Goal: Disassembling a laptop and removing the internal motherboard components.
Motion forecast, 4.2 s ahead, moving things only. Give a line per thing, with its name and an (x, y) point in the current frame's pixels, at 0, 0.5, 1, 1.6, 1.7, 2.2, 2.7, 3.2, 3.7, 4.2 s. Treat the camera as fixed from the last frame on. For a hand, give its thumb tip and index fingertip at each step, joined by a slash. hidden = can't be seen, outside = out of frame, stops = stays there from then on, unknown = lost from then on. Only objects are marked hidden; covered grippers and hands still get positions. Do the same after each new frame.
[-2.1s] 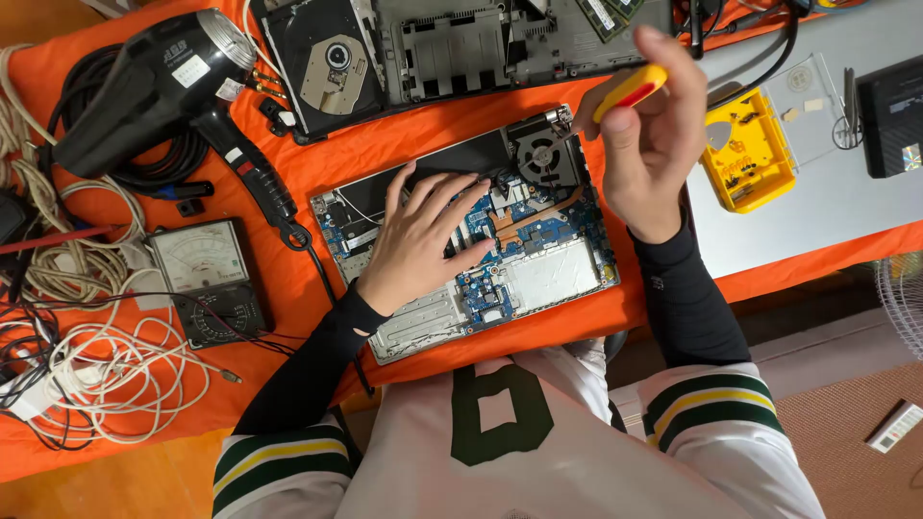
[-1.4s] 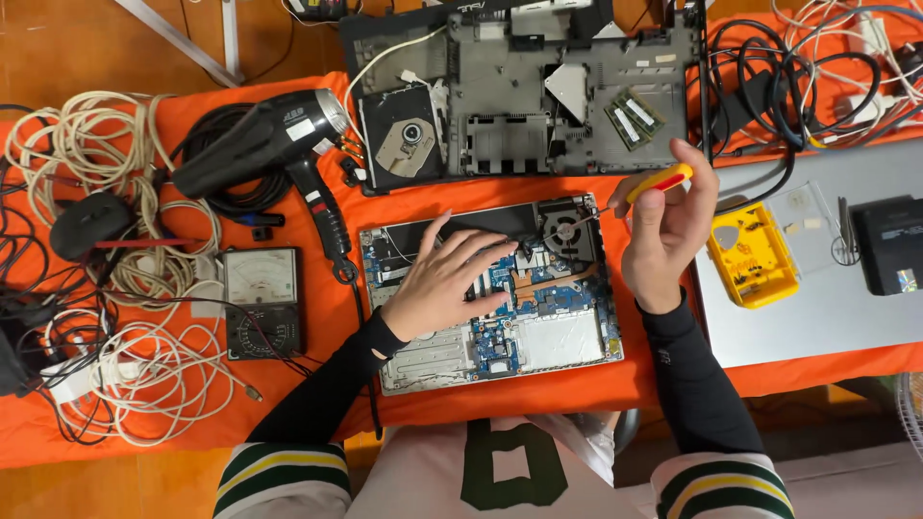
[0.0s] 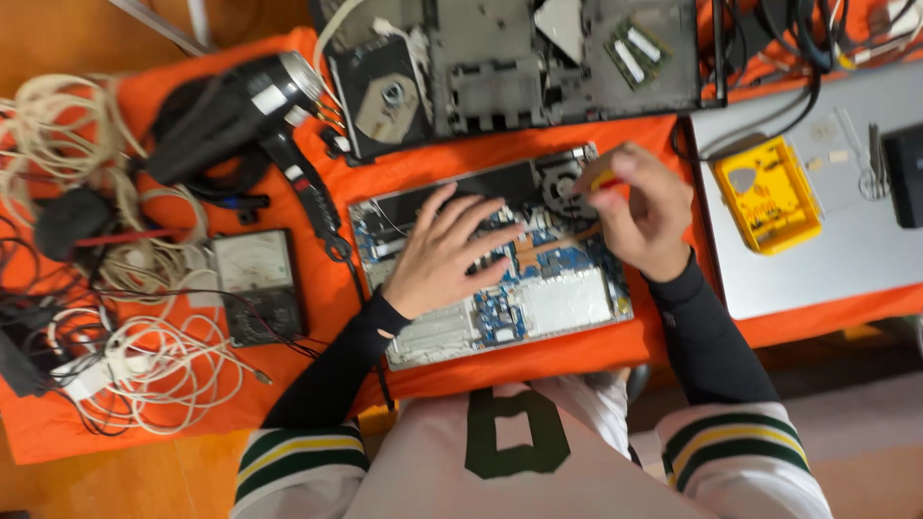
yellow and red screwdriver: (603, 182) (593, 210) (592, 191) (603, 193) (602, 201) (588, 208) (586, 211) (591, 202) (600, 196) (600, 195)
right hand: (592, 197)/(626, 147) (575, 214)/(590, 197) (595, 197)/(593, 185) (591, 209)/(615, 172) (577, 212)/(609, 180) (563, 227)/(593, 201) (557, 227)/(588, 197) (576, 214)/(603, 179) (586, 208)/(608, 171) (585, 203)/(615, 171)

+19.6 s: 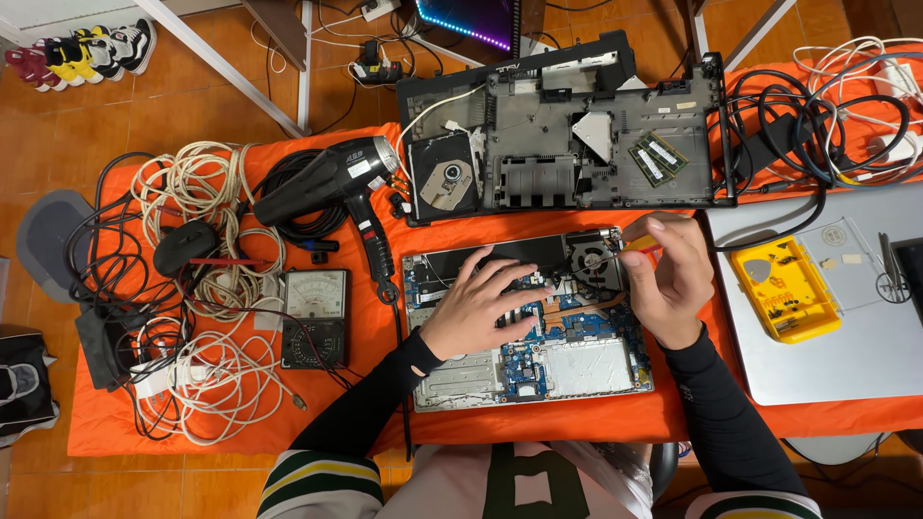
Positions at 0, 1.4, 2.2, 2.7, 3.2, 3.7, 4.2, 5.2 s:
right hand: (621, 252)/(650, 221) (611, 257)/(645, 224) (614, 256)/(646, 223) (614, 255)/(643, 221) (621, 252)/(647, 214) (620, 252)/(651, 211) (618, 257)/(647, 219) (638, 239)/(671, 196)

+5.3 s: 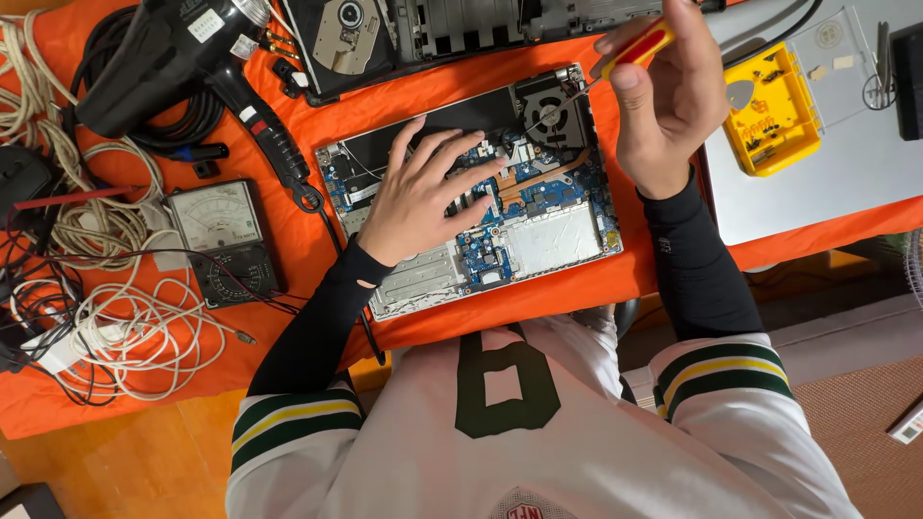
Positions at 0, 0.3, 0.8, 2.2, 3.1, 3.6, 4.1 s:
yellow and red screwdriver: (627, 55) (644, 50) (699, 47) outside (758, 62) (620, 34) (595, 36)
right hand: (617, 71)/outside (633, 67)/outside (886, 35)/outside outside unknown

